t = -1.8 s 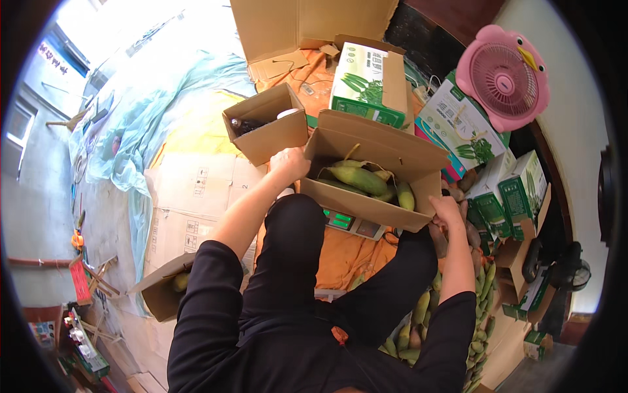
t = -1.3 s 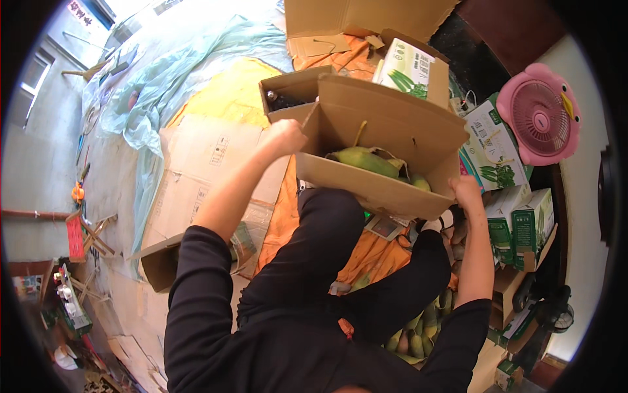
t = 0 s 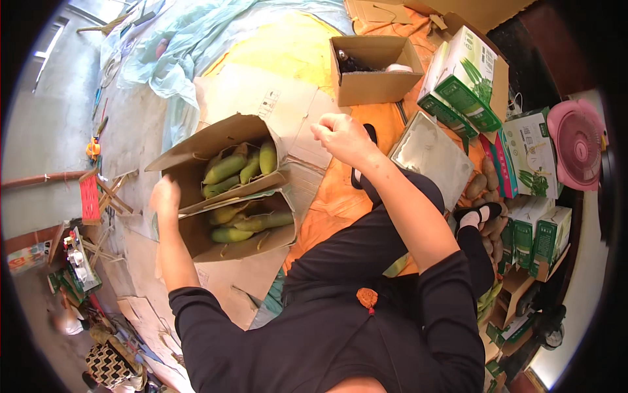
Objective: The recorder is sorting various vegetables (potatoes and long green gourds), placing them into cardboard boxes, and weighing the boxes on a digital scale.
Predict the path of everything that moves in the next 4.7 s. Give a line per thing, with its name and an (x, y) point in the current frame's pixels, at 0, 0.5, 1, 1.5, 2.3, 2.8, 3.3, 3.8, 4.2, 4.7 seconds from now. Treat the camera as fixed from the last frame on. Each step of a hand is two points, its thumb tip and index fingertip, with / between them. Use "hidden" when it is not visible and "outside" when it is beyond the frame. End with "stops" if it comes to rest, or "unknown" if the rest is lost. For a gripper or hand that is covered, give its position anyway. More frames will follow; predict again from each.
cardboard gourd box with green and white lid: (224, 165) (221, 165) (221, 165) (221, 165) (212, 176) (222, 223) (221, 225) (221, 225) (217, 225) (221, 230)
cardboard gourd box with green and white lid: (240, 228) (240, 228) (223, 239) (200, 259) (196, 277) stops
left hand: (174, 180)/(171, 181) (323, 179)/(320, 173) (281, 223)/(275, 210) (264, 260)/(261, 258) (251, 207)/(252, 207) (238, 280)/(239, 277) (150, 242)/(138, 244) (133, 209)/(137, 208) (170, 207)/(166, 204) (164, 234)/(166, 232)
right hand: (314, 128)/(319, 135) (404, 162)/(402, 169) (496, 194)/(489, 193) (487, 195)/(480, 194) (487, 216)/(481, 216) (474, 207)/(469, 208) (479, 213)/(474, 213) (480, 218)/(474, 218) (470, 219)/(465, 220) (462, 217)/(457, 220)

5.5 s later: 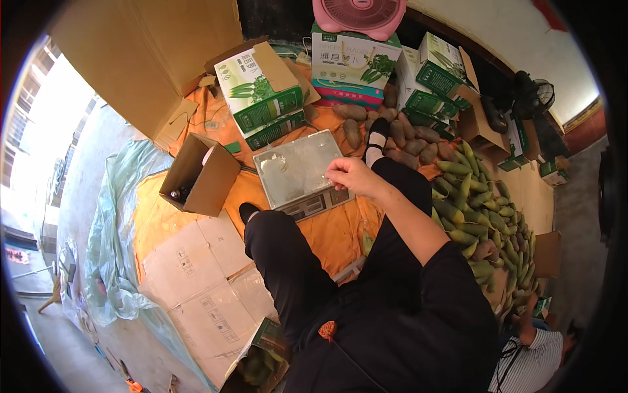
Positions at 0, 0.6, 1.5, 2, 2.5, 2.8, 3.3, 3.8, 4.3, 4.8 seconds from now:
green and white carton with yellow cord handles: (444, 67) (444, 67) (443, 71) (440, 72) (446, 99) (401, 115) (335, 138) (316, 142) (306, 146) (301, 149)
left hand: (168, 370)/(162, 369) (278, 196)/(277, 182) (278, 194)/(274, 185) (283, 192)/(280, 183) (286, 191)/(284, 185) (285, 194)/(283, 184) (318, 198)/(302, 165) (320, 204)/(303, 174) (301, 192)/(295, 165) (293, 183)/(289, 174)
right hand: (327, 175)/(328, 179) (401, 134)/(400, 138) (463, 103)/(475, 104) (457, 98)/(458, 96) (475, 106)/(473, 100) (447, 93)/(442, 88) (293, 144)/(290, 131) (350, 150)/(345, 147) (317, 167)/(319, 164) (416, 163)/(415, 159)

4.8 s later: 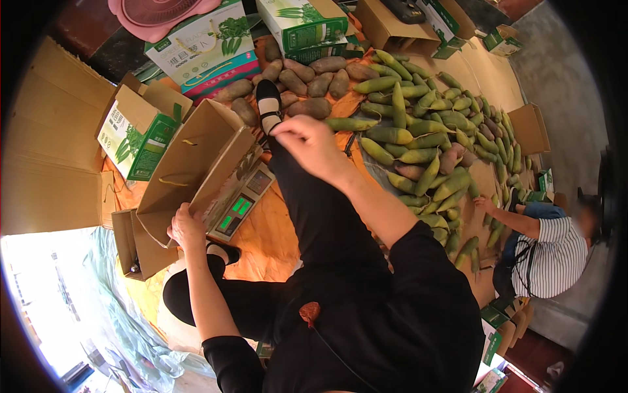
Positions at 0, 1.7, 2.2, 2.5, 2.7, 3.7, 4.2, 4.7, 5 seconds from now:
green and white carton with yellow cord handles: (194, 169) (190, 177) (193, 174) (190, 176) (190, 179) (188, 181) (183, 186) (194, 177) (188, 182)
long green gourd: (410, 171) hidden (405, 151) (403, 137) (365, 104) (179, 212) hidden hidden hidden
left hand: (197, 214)/(189, 208) (193, 221)/(188, 218) (198, 219)/(193, 215) (198, 216)/(194, 214) (198, 220)/(197, 215) (193, 220)/(193, 219) (193, 224)/(188, 221) (195, 219)/(188, 214) (188, 230)/(182, 224)
right hand: (280, 137)/(278, 133) (403, 175)/(407, 174) (407, 151)/(409, 156) (414, 121)/(416, 129) (381, 90)/(391, 102) (182, 204)/(187, 200) (184, 166)/(187, 161) (388, 155)/(390, 157) (383, 176)/(385, 174)

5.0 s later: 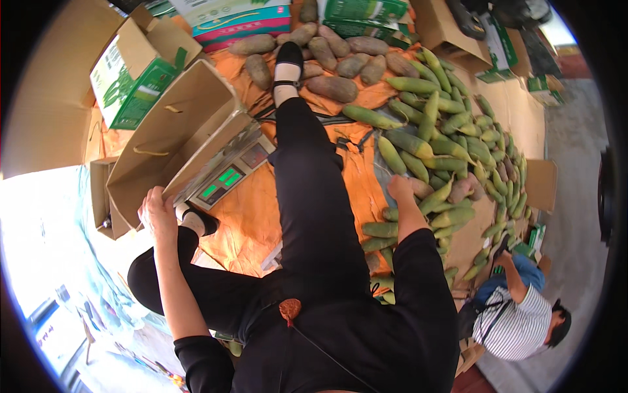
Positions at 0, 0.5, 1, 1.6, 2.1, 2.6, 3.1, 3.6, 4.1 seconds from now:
long green gourd: (406, 191) (404, 181) (402, 169) (194, 75) (200, 111) (205, 129) stops
long green gourd: hidden hidden hidden (406, 197) (406, 197) (406, 197) (406, 197) (401, 192) (387, 158)
right hand: (392, 183)/(394, 180) (399, 184)/(397, 181) (429, 156)/(423, 159) outside/(225, 9) (184, 159)/(191, 148) (346, 86)/(345, 85) (399, 166)/(403, 163) (401, 166)/(401, 158) (411, 148)/(409, 140)

